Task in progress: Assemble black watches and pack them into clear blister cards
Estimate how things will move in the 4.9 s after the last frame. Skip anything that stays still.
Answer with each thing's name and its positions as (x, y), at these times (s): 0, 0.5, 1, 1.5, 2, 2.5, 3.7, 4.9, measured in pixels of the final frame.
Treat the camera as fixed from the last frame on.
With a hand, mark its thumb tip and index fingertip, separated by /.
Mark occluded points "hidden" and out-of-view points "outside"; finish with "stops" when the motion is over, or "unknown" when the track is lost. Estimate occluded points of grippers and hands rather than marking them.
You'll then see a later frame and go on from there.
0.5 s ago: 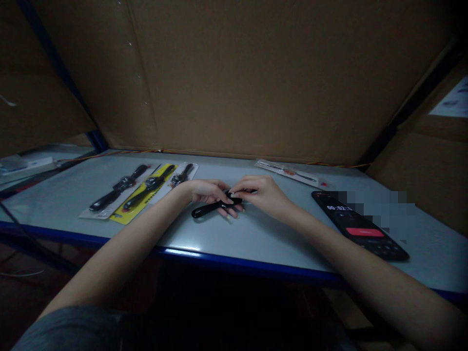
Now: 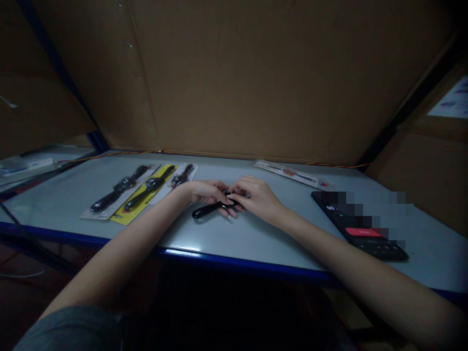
right hand: (230, 196)/(230, 196) (233, 198)/(229, 196) (228, 198)/(233, 198) (236, 192)/(232, 194) (236, 198)/(233, 198) (235, 195)/(231, 197) (240, 196)/(236, 198) (233, 194)/(235, 203)

